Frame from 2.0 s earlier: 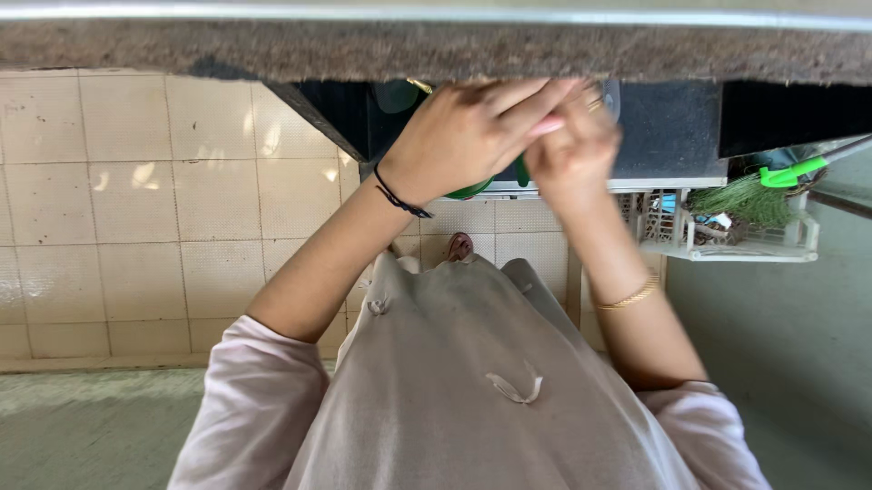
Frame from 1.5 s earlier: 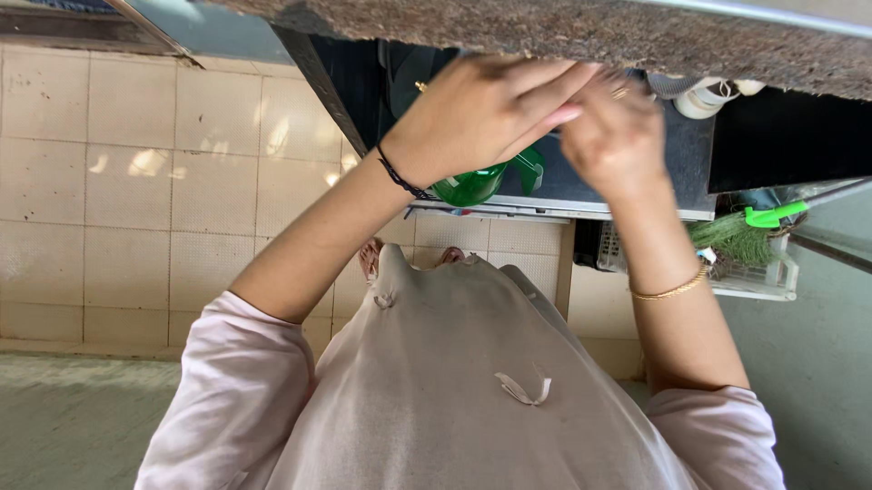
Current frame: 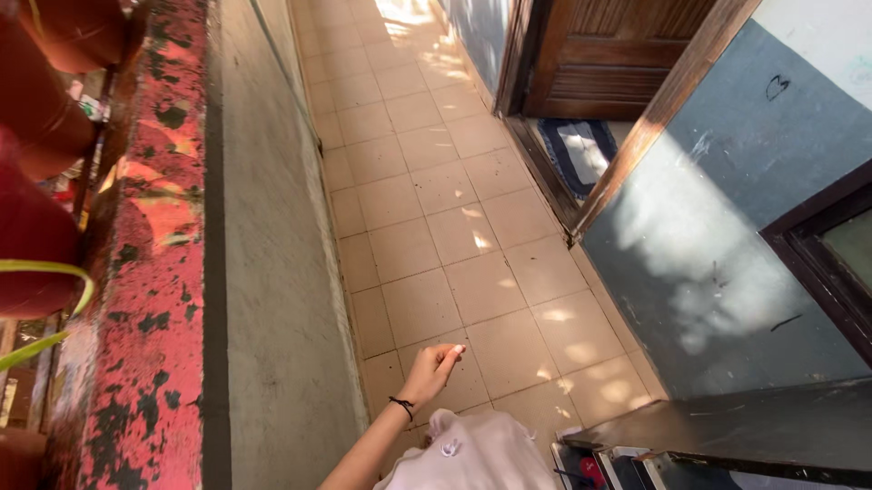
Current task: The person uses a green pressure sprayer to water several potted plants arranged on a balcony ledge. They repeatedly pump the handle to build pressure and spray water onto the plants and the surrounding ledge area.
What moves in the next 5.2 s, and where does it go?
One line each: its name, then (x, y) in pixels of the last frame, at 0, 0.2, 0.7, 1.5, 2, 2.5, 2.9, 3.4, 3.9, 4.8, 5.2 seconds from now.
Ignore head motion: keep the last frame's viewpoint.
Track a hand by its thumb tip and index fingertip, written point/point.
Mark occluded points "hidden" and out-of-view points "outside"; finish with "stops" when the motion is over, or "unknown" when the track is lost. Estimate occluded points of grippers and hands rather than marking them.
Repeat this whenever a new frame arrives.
green pressure sprayer: hidden hidden (560, 111) (546, 109) (538, 146) (520, 206) (485, 301) (501, 283) (515, 151) (484, 29) (439, 28)
left hand: (459, 348)/(458, 356) (478, 328)/(470, 342) (442, 204)/(482, 195) (467, 208)/(494, 196) (460, 251)/(488, 236) (429, 335)/(453, 304) (429, 445)/(437, 386) (448, 413)/(452, 358) (463, 266)/(474, 238) (433, 123)/(452, 114) (412, 109)/(432, 100)
right hand: (718, 378)/(754, 372) (702, 332)/(735, 323) (647, 117)/(654, 113) (645, 84)/(646, 81) (648, 129)/(650, 119) (689, 239)/(687, 211) (624, 277)/(588, 256) (666, 280)/(649, 239) (635, 141)/(630, 108) outside outside

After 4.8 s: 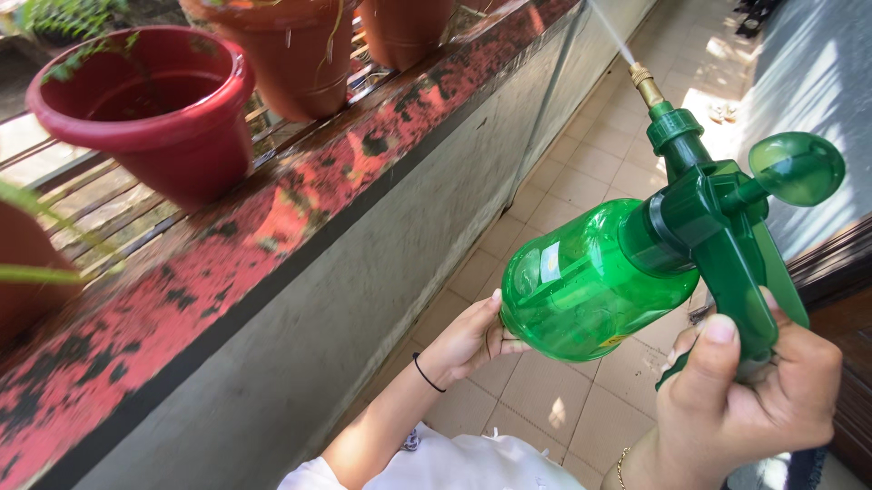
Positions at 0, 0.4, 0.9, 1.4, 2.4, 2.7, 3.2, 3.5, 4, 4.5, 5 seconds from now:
green pressure sprayer: (629, 253) (607, 193) (695, 92) (710, 86) outside outside outside outside outside outside (752, 13)
left hand: (497, 291)/(535, 297) (511, 251)/(546, 256) (560, 154)/(589, 164) (605, 153)/(634, 155) (655, 36)/(679, 45) (652, 46)/(676, 52) (658, 45)/(679, 49) (673, 12)/(694, 16) (683, 16)/(704, 24) (677, 54)/(697, 63) (669, 77)/(688, 80)
right hand: (726, 319)/(741, 322) (676, 202)/(695, 198) (782, 99)/(794, 99) (804, 75)/(815, 68) outside outside outside outside outside outside outside

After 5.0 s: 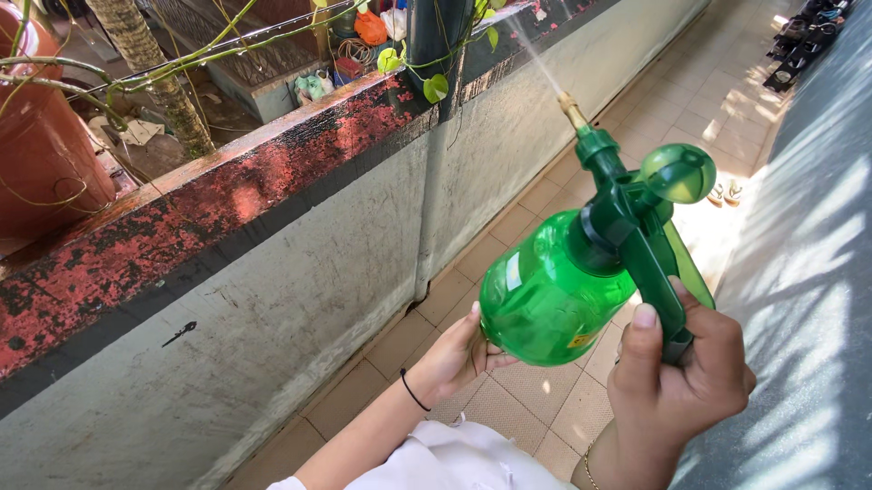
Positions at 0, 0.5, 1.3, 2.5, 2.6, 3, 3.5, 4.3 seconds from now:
green pressure sprayer: (583, 261) (491, 278) (484, 290) (654, 176) (630, 188) (643, 108) (627, 92) (617, 50)
left hand: (477, 304)/(516, 308) (428, 346)/(465, 332) (413, 348)/(450, 342) (552, 235)/(578, 240) (546, 251)/(571, 251) (530, 178)/(550, 178) (549, 161)/(561, 157) (559, 134)/(564, 130)
right hand: (651, 307)/(668, 308) (558, 306)/(570, 289) (542, 327)/(557, 314) (736, 182)/(736, 183) (705, 183)/(709, 179) (726, 117)/(737, 113) (711, 99)/(724, 82) (701, 35)/(703, 25)

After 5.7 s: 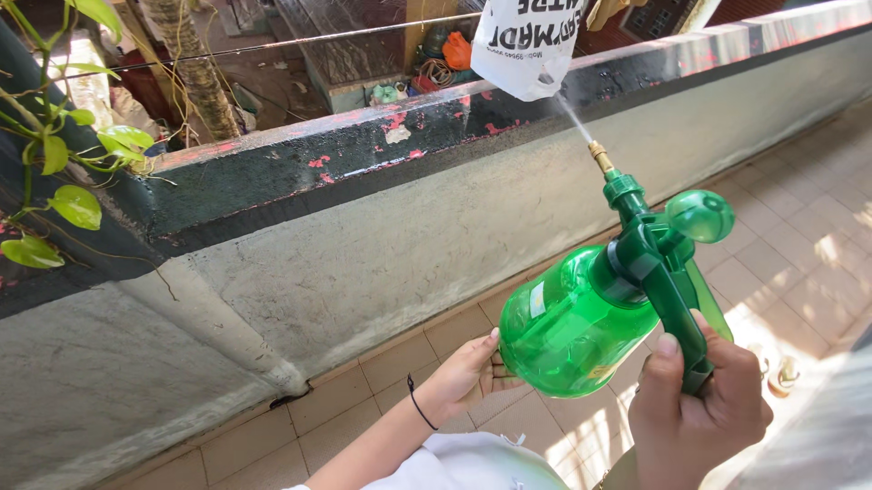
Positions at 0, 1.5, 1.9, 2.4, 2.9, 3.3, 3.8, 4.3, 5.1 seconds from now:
green pressure sprayer: (608, 291) (468, 245) (461, 246) (504, 241) (431, 358) (438, 367) (372, 363) (328, 349) (214, 411)
left hand: (495, 330)/(525, 343) (332, 287)/(385, 274) (311, 284)/(371, 257) (361, 302)/(401, 251) (341, 419)/(389, 375) (291, 397)/(350, 333) (281, 405)/(336, 381) (263, 389)/(319, 377) (173, 450)/(245, 421)
right hand: (674, 338)/(686, 343) (539, 387)/(574, 359) (566, 397)/(598, 362) (587, 432)/(642, 403) outside/(524, 481) outside outside outside outside

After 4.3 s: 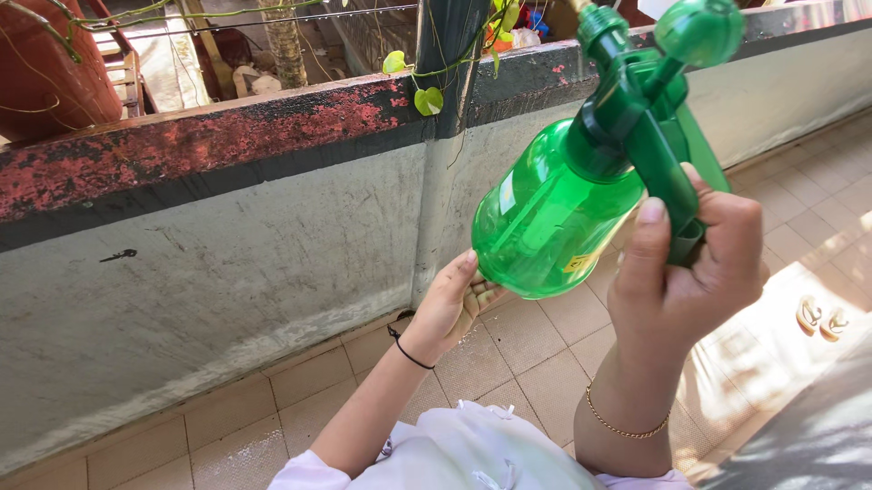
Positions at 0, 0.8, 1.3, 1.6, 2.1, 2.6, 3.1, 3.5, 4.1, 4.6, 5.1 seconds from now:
green pressure sprayer: (579, 177) (488, 228) (501, 351) outside outside outside outside outside outside outside outside
left hand: (469, 251)/(501, 250) (405, 293)/(445, 283) (454, 359)/(454, 308) outside/(588, 473) outside outside outside outside outside outside outside
right hand: (661, 208)/(671, 215) (533, 288)/(558, 276) (534, 395)/(599, 370) outside outside outside outside outside outside outside outside

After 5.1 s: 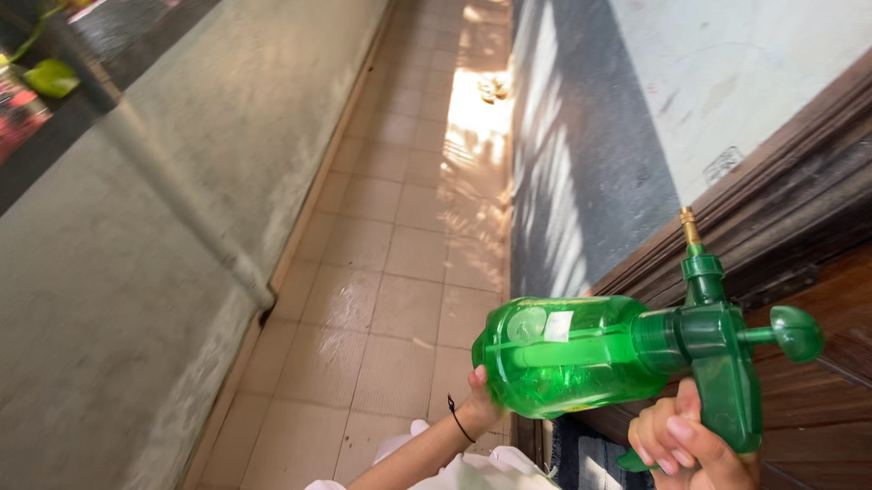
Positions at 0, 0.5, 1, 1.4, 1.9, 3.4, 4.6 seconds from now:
green pressure sprayer: (610, 348) (487, 391) (320, 408) (234, 441) (152, 478) (260, 359) (138, 456)
left hand: (475, 367)/(531, 345) (395, 438)/(453, 396) (218, 481)/(298, 395) outside/(234, 412) outside/(168, 435) (176, 433)/(264, 350) outside/(147, 421)
right hand: (681, 427)/(691, 420) (599, 434)/(553, 446) (398, 468)/(386, 481) outside outside (324, 406)/(305, 438) outside

